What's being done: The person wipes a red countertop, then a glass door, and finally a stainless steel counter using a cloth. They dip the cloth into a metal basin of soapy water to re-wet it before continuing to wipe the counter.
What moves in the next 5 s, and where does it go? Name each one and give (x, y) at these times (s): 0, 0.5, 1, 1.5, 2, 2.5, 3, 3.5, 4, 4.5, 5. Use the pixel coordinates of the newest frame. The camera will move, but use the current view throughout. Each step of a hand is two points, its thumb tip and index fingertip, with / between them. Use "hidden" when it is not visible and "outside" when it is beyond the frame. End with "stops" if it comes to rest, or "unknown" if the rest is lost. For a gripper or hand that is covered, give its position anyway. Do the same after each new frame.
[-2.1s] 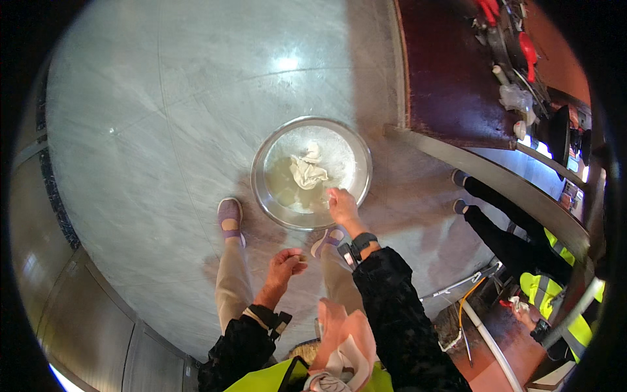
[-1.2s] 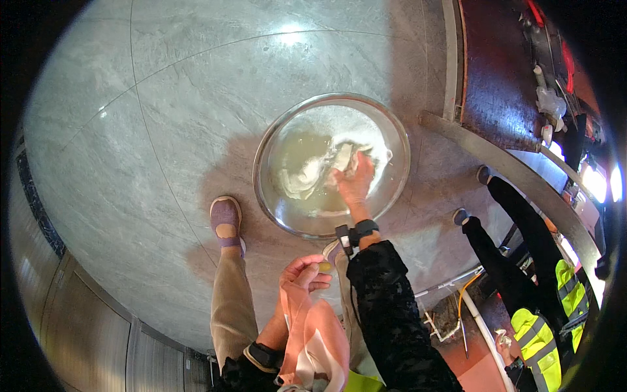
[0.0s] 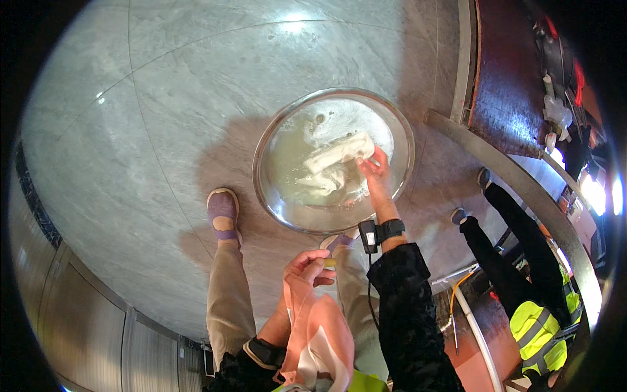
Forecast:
white cloth: (335, 162) (323, 174) (323, 171) (314, 173) (307, 178) (303, 183) (296, 184) (336, 255) (374, 319) (399, 357) (413, 347)
left hand: (319, 259)/(326, 253) (312, 263)/(319, 258) (309, 263)/(317, 258) (309, 265)/(316, 259) (311, 263)/(318, 257) (318, 259)/(325, 253) (314, 257)/(319, 248) (322, 289)/(316, 246) (367, 358)/(363, 311) (378, 384)/(385, 341) outside/(369, 365)
right hand: (358, 162)/(364, 157) (330, 176)/(336, 169) (328, 186)/(342, 166) (321, 184)/(335, 163) (319, 188)/(315, 169) (314, 192)/(312, 168) (305, 190)/(302, 172) (326, 258)/(325, 235) (370, 302)/(369, 287) (401, 333)/(396, 324) (435, 319)/(426, 298)

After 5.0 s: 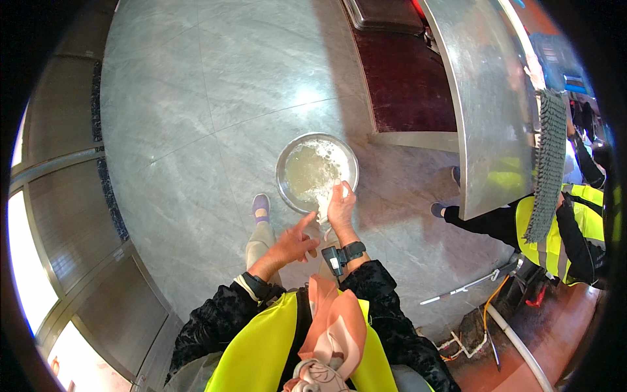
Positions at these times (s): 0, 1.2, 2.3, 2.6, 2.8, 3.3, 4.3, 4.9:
white cloth: (330, 200) (328, 198) (335, 201) (331, 203) (320, 208) (331, 221) (345, 235) (350, 232)
left hand: (318, 243)/(312, 214) (306, 230)/(316, 209) (289, 224)/(295, 214) (294, 230)/(299, 219) (302, 229)/(304, 218) (316, 231)/(320, 220) (340, 288)/(341, 229) (346, 296)/(341, 236)
right hand: (335, 184)/(336, 184) (317, 192)/(322, 184) (328, 188)/(327, 191) (322, 192)/(325, 193) (314, 201)/(320, 198) (323, 215)/(326, 209) (329, 215)/(338, 208) (338, 199)/(337, 203)

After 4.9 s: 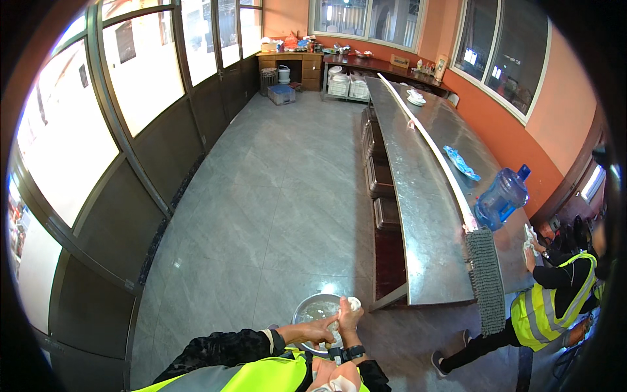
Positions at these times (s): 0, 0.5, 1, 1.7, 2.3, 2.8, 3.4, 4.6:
white cloth: (345, 314) (340, 315) (341, 308) (351, 306) (341, 314) (340, 319) (347, 321) (350, 254)
left hand: (335, 342)/(339, 314) (331, 338)/(338, 315) (333, 337)/(339, 319) (327, 326)/(336, 317) (318, 320)/(324, 317) (309, 318)/(315, 316) (256, 293)/(261, 292) (229, 243)/(233, 244)
right hand: (342, 299)/(341, 302) (337, 301)/(340, 301) (335, 299)/(344, 295) (342, 299)/(349, 297) (333, 306)/(335, 308) (349, 303)/(340, 306) (356, 303)/(350, 312) (353, 247)/(352, 252)

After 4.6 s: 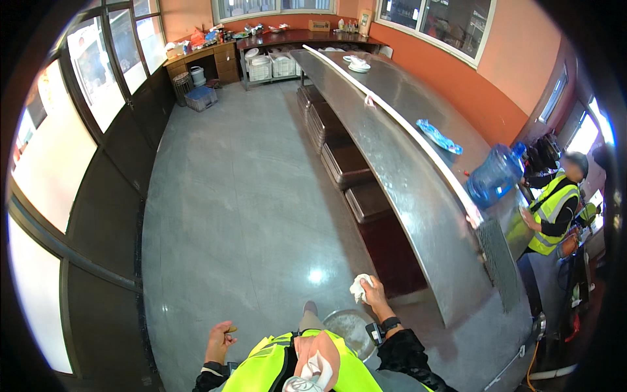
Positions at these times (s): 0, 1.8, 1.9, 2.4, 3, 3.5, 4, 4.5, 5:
white cloth: (361, 288) (395, 133) (393, 131) (375, 150) (377, 154) (365, 134) (349, 118) (343, 109) (337, 101)
left hand: (225, 326)/(229, 323) (317, 176)/(319, 178) (319, 176)/(322, 178) (341, 160)/(343, 158) (373, 164)/(377, 154) (358, 142)/(363, 133) (340, 124)/(344, 117) (334, 115)/(339, 108) (326, 110)/(335, 103)
right hand: (361, 281)/(361, 283) (402, 119)/(402, 114) (400, 115)/(401, 111) (392, 172)/(393, 164) (388, 181)/(396, 170) (373, 154)/(383, 147) (360, 133)/(368, 126) (354, 119)/(361, 112) (346, 105)/(353, 100)

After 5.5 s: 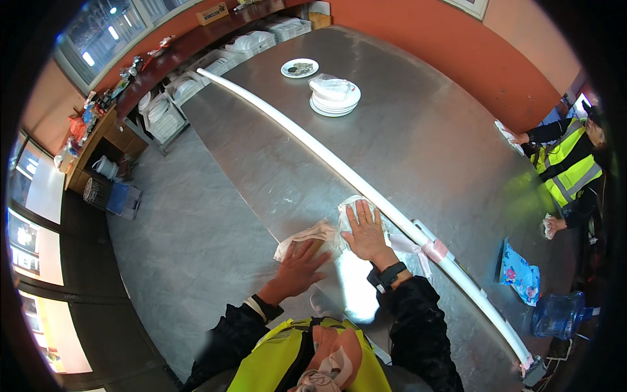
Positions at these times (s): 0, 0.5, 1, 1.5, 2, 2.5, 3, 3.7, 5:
white cloth: (328, 233) (312, 217) (280, 181) (262, 160) (249, 150) (237, 139) (230, 133) (216, 117) (209, 102)
left hand: (323, 277)/(329, 253) (308, 262)/(315, 238) (268, 227)/(275, 204) (246, 200)/(254, 180) (237, 191)/(245, 170) (228, 176)/(236, 158) (219, 166)/(228, 149) (201, 149)/(210, 133) (192, 117)/(198, 109)
right hand: (343, 233)/(350, 206) (328, 219)/(335, 193) (282, 182)/(292, 159) (265, 161)/(278, 141) (254, 147)/(266, 128) (237, 137)/(247, 120) unknown

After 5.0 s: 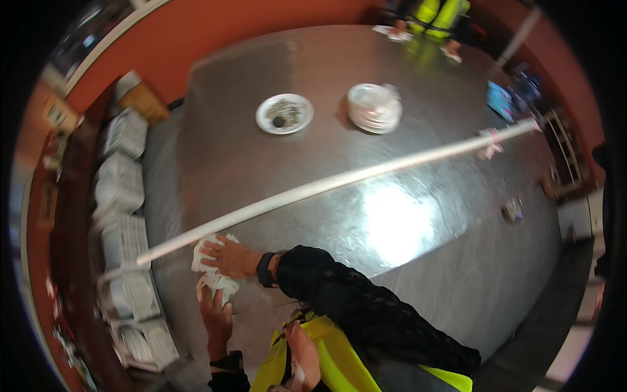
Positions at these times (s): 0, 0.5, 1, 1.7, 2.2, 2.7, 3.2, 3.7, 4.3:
white cloth: (215, 269) (245, 250) (294, 242) (381, 218) (418, 205) (443, 196) (457, 190) (479, 185) (497, 178)
left hand: (229, 305)/(219, 290) (236, 266)/(232, 246) (291, 244)/(290, 224) (377, 234)/(377, 212) (415, 224)/(418, 206) (440, 214)/(444, 200) (458, 208)/(460, 195) (479, 204)/(479, 192) (495, 194)/(493, 181)
right hand: (218, 275)/(202, 261) (265, 284)/(257, 264) (309, 287)/(299, 278) (393, 258)/(388, 242) (425, 246)/(424, 228) (451, 231)/(449, 214) (468, 227)/(466, 209) (487, 216)/(487, 202) (504, 199)/(506, 186)

